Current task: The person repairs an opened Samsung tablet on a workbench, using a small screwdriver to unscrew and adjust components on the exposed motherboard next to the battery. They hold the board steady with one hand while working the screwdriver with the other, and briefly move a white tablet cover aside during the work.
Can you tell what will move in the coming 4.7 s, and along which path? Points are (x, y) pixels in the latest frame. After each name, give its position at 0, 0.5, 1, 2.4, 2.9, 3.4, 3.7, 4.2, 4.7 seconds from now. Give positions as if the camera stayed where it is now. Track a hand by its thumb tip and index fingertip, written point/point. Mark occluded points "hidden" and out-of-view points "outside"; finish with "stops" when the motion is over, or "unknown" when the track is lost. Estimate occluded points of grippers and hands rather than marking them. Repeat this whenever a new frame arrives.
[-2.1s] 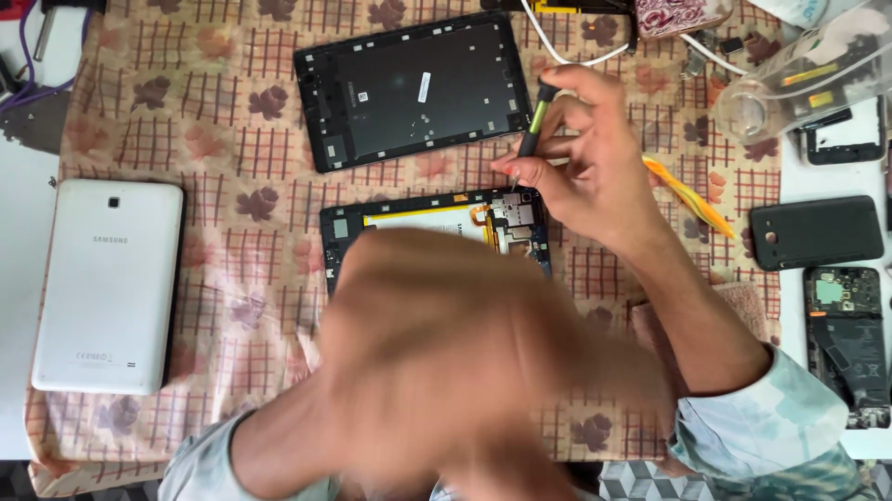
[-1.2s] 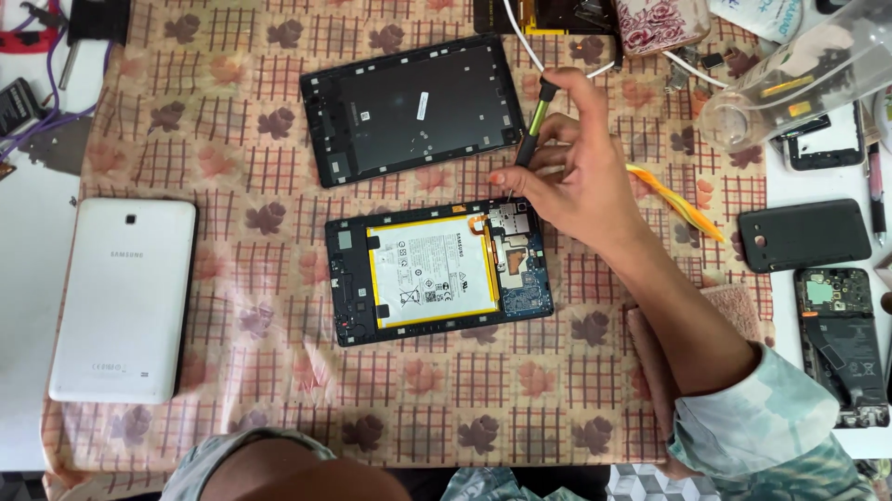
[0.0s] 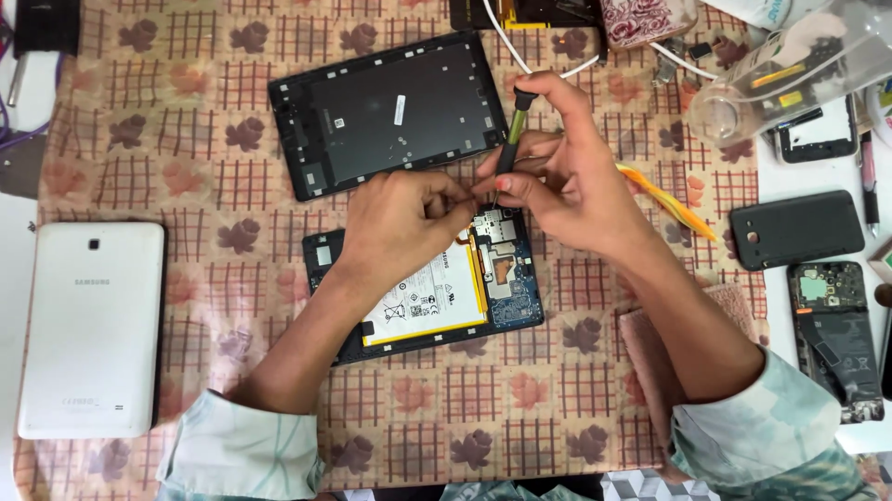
right hand: (501, 181)/(521, 85) (494, 185)/(512, 100) (507, 177)/(532, 85) (495, 186)/(512, 105) (501, 180)/(529, 83) (496, 180)/(529, 77) (505, 179)/(535, 77) stops

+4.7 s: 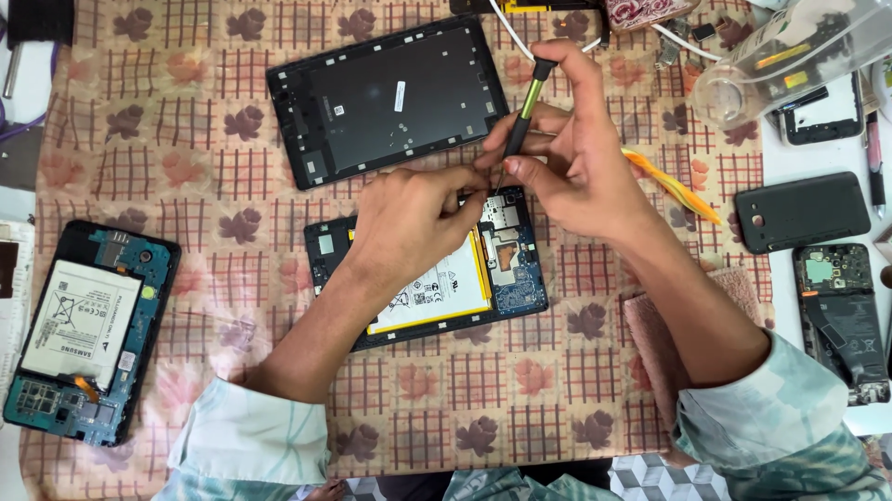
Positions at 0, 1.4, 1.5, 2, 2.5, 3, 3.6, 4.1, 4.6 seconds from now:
black and green precision screwdriver: (523, 117) (518, 121) (518, 120) (518, 116) (541, 103) (539, 108) (539, 104) (533, 122) (536, 119)
right hand: (508, 161)/(538, 62) (505, 165)/(529, 59) (508, 165)/(527, 64) (501, 170)/(530, 56) (522, 148)/(569, 32) (519, 146)/(574, 31) (514, 146)/(574, 31) (504, 156)/(573, 63) (503, 153)/(573, 55)

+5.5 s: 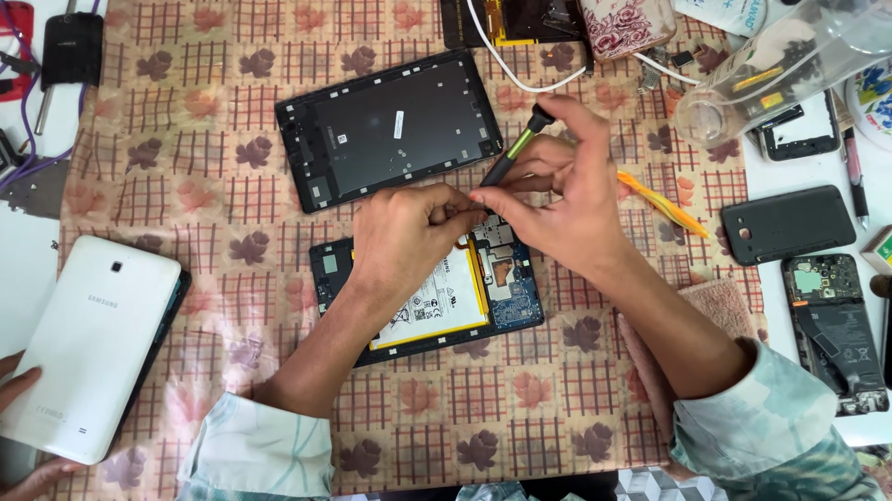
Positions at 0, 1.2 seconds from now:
right hand: (484, 191)/(541, 101) (506, 182)/(536, 96)

